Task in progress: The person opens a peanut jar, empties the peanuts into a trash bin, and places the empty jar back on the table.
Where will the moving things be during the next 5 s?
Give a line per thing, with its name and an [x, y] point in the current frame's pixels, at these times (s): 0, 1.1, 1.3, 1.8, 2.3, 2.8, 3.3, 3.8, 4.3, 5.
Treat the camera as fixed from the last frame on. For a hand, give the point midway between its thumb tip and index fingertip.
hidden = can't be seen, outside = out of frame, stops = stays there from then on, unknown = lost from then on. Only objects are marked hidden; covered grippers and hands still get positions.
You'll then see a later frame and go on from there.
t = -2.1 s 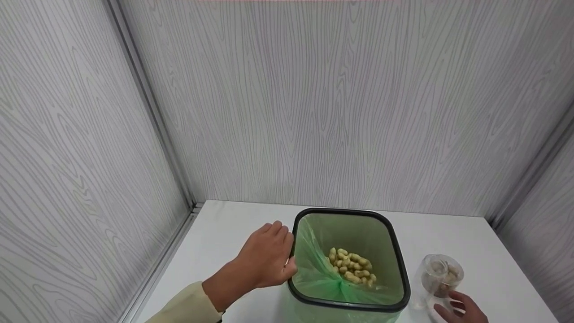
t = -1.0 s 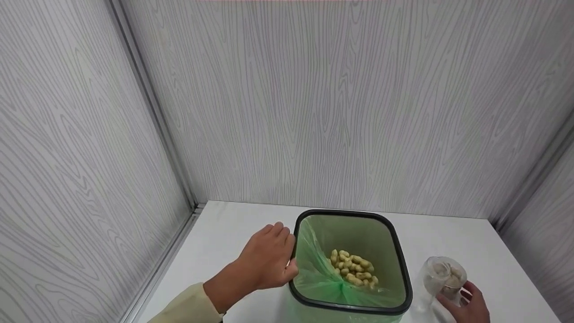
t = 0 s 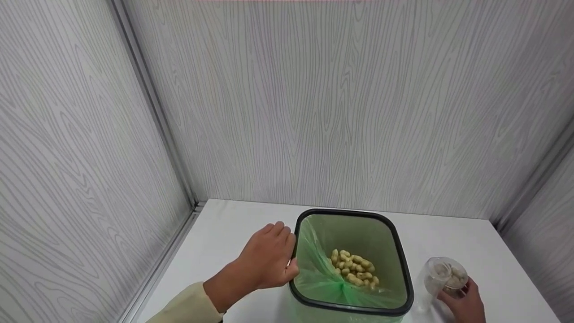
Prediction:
clear plastic peanut jar: [446, 280] [448, 281] [452, 282] [458, 282] [462, 278] [466, 268] [471, 259] [474, 252] [472, 241] [467, 231]
clear round jar lid: [448, 272] [449, 273] [453, 274] [459, 274] [463, 270] [467, 261] [473, 252] [477, 244] [474, 233] [469, 221]
right hand: [444, 276] [446, 275] [448, 276] [452, 276] [457, 273] [460, 264] [467, 255] [472, 248] [468, 236] [464, 227]

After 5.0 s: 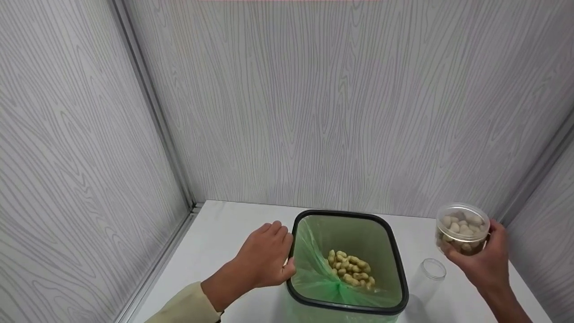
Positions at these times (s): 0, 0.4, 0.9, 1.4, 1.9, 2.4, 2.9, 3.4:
clear plastic peanut jar: [461, 232] [452, 229] [442, 229] [431, 230] [425, 231] [416, 231] [408, 233] [394, 235]
clear round jar lid: [463, 223] [453, 218] [442, 219] [429, 221] [421, 223] [412, 224] [403, 227] [389, 230]
left hand: [283, 247] [284, 246] [285, 244] [284, 244] [286, 242] [295, 240] [313, 234] [326, 229]
right hand: [458, 228] [449, 224] [439, 223] [426, 224] [419, 225] [413, 225] [407, 229] [392, 231]

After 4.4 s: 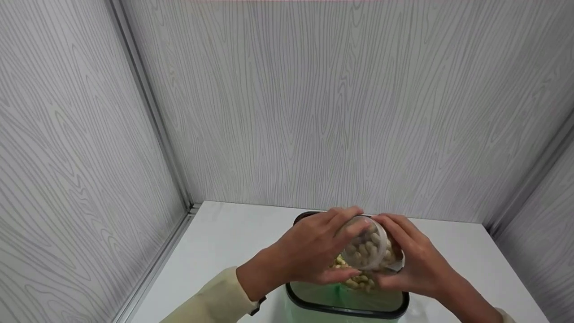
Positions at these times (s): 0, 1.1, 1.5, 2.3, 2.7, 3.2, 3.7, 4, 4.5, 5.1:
clear round jar lid: [363, 243] [361, 254] [362, 255] [357, 248] stops
left hand: [360, 242] [368, 256] [369, 256] [362, 244] [362, 257] [360, 256] [361, 253] [361, 268] [361, 256] [362, 258]
right hand: [367, 241] [361, 251] [362, 253] [361, 247] stops

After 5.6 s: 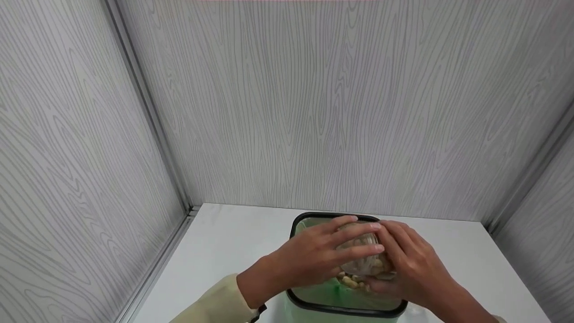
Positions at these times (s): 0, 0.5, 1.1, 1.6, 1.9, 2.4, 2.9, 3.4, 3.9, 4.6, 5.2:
clear plastic peanut jar: [373, 252] [373, 254] [371, 256] [372, 256] [372, 257] [373, 258] [373, 259] [374, 258] [376, 258] [381, 254] [394, 255]
clear round jar lid: [358, 249] [357, 253] [355, 253] [356, 253] [357, 255] [356, 256] [356, 256] [352, 256] [343, 252] [324, 252] [301, 247]
left hand: [359, 250] [362, 252] [360, 250] [361, 252] [362, 262] [361, 256] [362, 257] [360, 254] [353, 247] [333, 245] [308, 237]
right hand: [361, 247] [361, 249] [362, 249] [361, 252] [361, 250] [363, 250] [362, 252] [363, 253] [366, 254] [374, 250] [388, 249]

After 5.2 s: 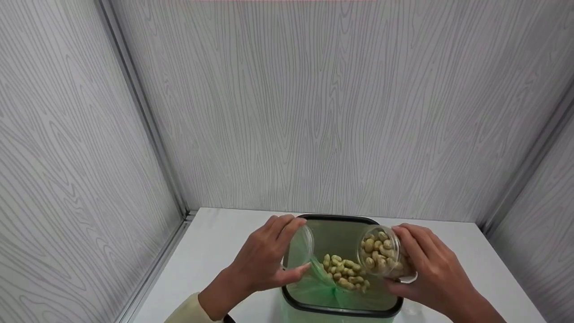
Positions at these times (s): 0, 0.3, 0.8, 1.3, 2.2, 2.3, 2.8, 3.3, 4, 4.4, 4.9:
clear plastic peanut jar: [388, 254] [393, 253] [397, 255] [402, 254] [409, 254] [410, 255] [413, 255] stops
clear round jar lid: [297, 249] [283, 248] [267, 252] [256, 259] [263, 283] [263, 286] [263, 296] [264, 305] [265, 307] stops
left hand: [304, 238] [291, 238] [273, 242] [264, 252] [271, 277] [271, 280] [273, 291] [276, 301] [275, 303] stops
right hand: [383, 249] [389, 248] [391, 251] [398, 250] [406, 250] [406, 250] [410, 250] stops

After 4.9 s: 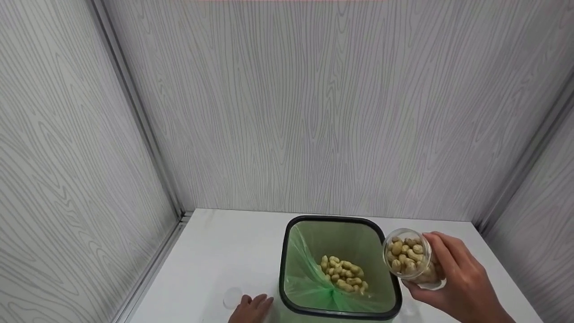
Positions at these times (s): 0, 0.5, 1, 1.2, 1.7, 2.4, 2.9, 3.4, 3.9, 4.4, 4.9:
clear plastic peanut jar: [413, 257] [414, 259] [415, 259] [415, 258] [412, 258] [413, 258] [414, 259] [413, 259] [410, 256] [410, 252] [404, 250]
left hand: [272, 308] [272, 308] [269, 295] [268, 290] [270, 277] [271, 266] [271, 261] stops
right hand: [411, 253] [413, 254] [413, 255] [412, 254] [410, 254] [410, 255] [412, 255] [411, 254] [407, 251] [407, 247] [401, 245]

